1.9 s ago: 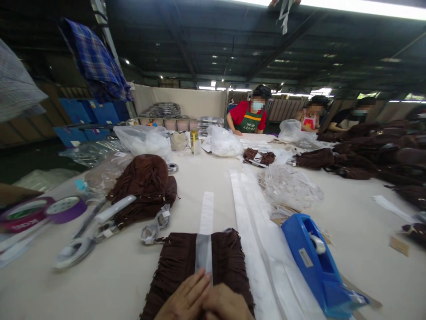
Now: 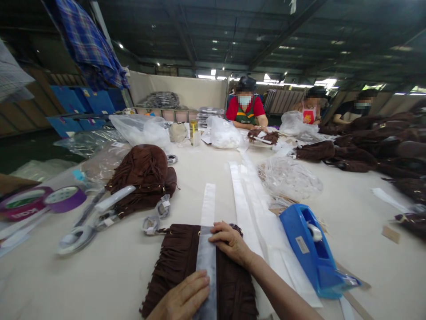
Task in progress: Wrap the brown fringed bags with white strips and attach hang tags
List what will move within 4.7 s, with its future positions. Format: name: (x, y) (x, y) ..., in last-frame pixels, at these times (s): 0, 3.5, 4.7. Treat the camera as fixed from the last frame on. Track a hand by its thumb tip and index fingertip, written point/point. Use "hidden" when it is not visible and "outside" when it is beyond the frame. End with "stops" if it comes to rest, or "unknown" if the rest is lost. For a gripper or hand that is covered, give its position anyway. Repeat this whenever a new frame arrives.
left hand: (194, 307)/(208, 290) (188, 310)/(220, 298) outside/(215, 303)

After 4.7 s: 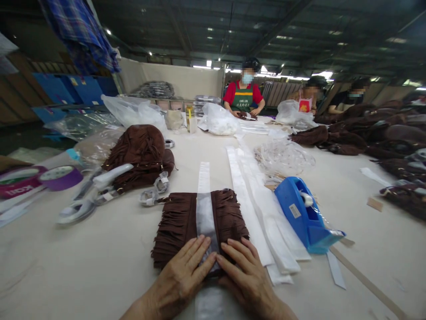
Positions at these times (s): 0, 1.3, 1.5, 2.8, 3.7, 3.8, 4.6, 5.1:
brown fringed bag: (201, 228) (200, 219) stops
left hand: (200, 272)/(214, 257) (201, 254)/(212, 241) (197, 252)/(212, 243) (209, 255)/(215, 248) stops
right hand: (224, 275)/(216, 257) (218, 253)/(213, 258) (220, 257)/(214, 261) (231, 301)/(219, 292) (230, 290)/(218, 285) (229, 289)/(218, 287) (221, 287)/(211, 288) (216, 284)/(213, 295)

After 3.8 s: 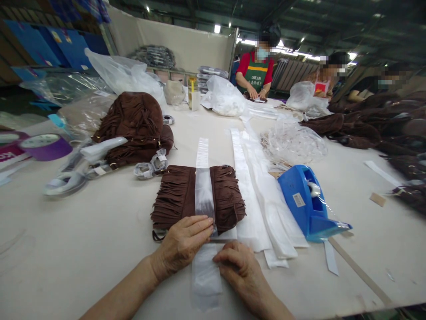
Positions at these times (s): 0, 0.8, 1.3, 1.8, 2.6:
left hand: (208, 236)/(215, 230) (206, 236)/(214, 230) (207, 235)/(214, 230) (192, 240)/(201, 218) (202, 237)/(207, 224)
right hand: (226, 268)/(215, 265) (219, 269)/(208, 267) (215, 266)/(211, 275) (210, 217)/(209, 225) (209, 211)/(211, 221)

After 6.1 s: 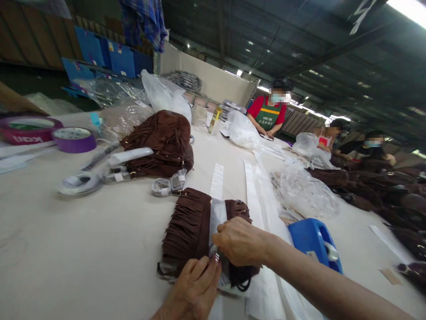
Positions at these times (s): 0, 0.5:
translucent white wrapping strip: (217, 222) (216, 234)
right hand: (224, 247)/(220, 249) (220, 245)/(219, 232)

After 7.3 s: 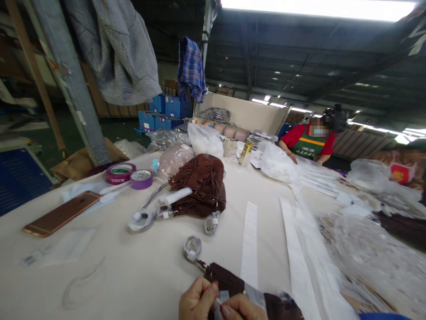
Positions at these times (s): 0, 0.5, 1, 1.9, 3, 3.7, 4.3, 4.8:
brown fringed bag: (243, 298) (243, 298) (222, 296) (224, 295) (222, 294) (225, 295) (223, 295) (217, 304)
brown hang tag with string: hidden hidden hidden (230, 269) (230, 270) (227, 271) (226, 277) (224, 292)

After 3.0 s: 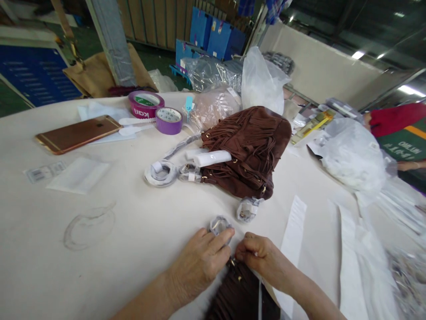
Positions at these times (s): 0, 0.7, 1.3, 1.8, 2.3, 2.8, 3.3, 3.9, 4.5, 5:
brown fringed bag: (241, 298) (242, 294) (240, 297) (232, 306) (233, 303) (229, 308) (225, 313) (224, 314) (226, 319) (244, 316)
brown hang tag with string: (268, 292) (262, 291) (261, 301) outside outside outside (263, 302) (277, 279) (278, 280) (258, 301)
left hand: (226, 252)/(226, 255) (218, 268)/(222, 271) (221, 263)/(227, 276) (217, 266)/(224, 280) (217, 264)/(224, 271) (228, 265)/(227, 280) (208, 267)/(210, 287) (208, 265)/(209, 283) (216, 264)/(227, 263) (226, 265)/(226, 265)
right hand: (241, 257)/(236, 264) (242, 262)/(234, 269) (236, 257)/(236, 271) (232, 264)/(227, 267) (236, 259)/(231, 267) (236, 260)/(229, 263) (241, 268)/(227, 261) (234, 267)/(225, 272) (234, 268)/(224, 271) (261, 262)/(249, 253)

